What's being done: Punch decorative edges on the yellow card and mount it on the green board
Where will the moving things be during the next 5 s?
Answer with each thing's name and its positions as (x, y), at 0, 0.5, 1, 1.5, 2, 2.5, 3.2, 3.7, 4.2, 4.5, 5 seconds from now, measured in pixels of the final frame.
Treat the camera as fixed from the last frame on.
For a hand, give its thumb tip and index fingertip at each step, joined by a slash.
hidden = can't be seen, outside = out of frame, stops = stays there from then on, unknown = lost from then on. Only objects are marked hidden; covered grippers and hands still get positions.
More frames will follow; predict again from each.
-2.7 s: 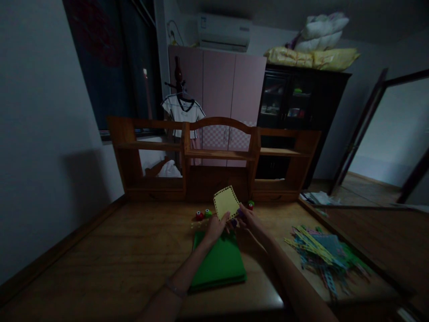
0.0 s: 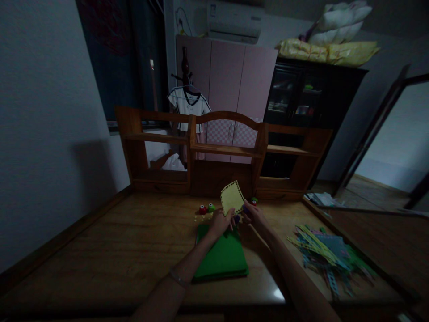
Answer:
purple craft punch: (245, 208) (246, 208) (246, 209) (246, 210) (251, 211) (253, 208) stops
right hand: (247, 203)/(244, 213) (246, 203)/(244, 212) (246, 204)/(244, 210) (247, 204)/(244, 215) (251, 202)/(249, 214) (254, 200)/(252, 214) (249, 205)/(246, 203) stops

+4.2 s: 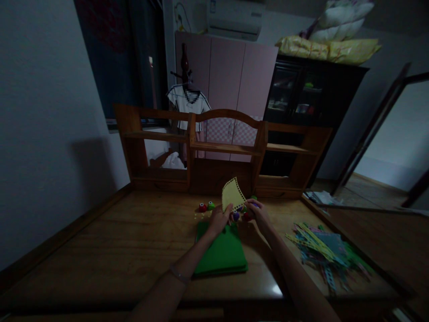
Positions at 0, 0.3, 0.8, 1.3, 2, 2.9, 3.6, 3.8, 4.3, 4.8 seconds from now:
left hand: (231, 205)/(233, 217) (232, 205)/(233, 217) (231, 205)/(233, 217) (231, 205)/(233, 217) (232, 204)/(233, 216) (232, 205)/(233, 218) (232, 205)/(234, 217) (233, 205)/(234, 218) (231, 204)/(230, 205) (231, 204)/(230, 210)

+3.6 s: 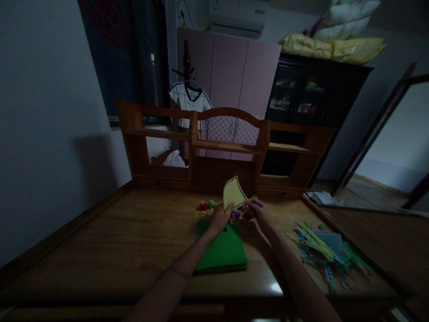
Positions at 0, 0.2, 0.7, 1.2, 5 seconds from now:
yellow card with punched edges: (234, 193) (233, 193) (235, 190) (238, 195) (269, 194)
left hand: (234, 204)/(235, 216) (234, 203)/(235, 216) (232, 202)/(231, 203) (232, 202)/(231, 208) unknown
right hand: (247, 202)/(248, 206) (246, 202)/(247, 205) (250, 199)/(250, 203) (252, 199)/(250, 200) (279, 229)/(274, 219)

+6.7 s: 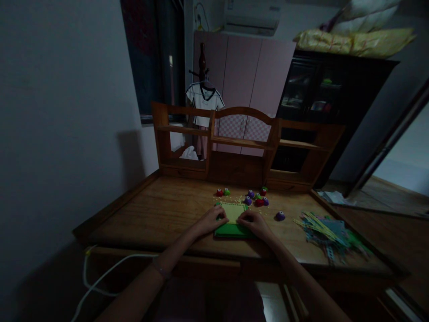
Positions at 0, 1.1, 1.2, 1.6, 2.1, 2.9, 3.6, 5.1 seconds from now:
left hand: (229, 219)/(226, 220) (229, 222)/(232, 215) (228, 220)/(232, 213) (224, 215)/(229, 214) (227, 231)/(235, 224) (219, 231)/(228, 225) (232, 245)/(239, 227) (233, 242)/(239, 228)

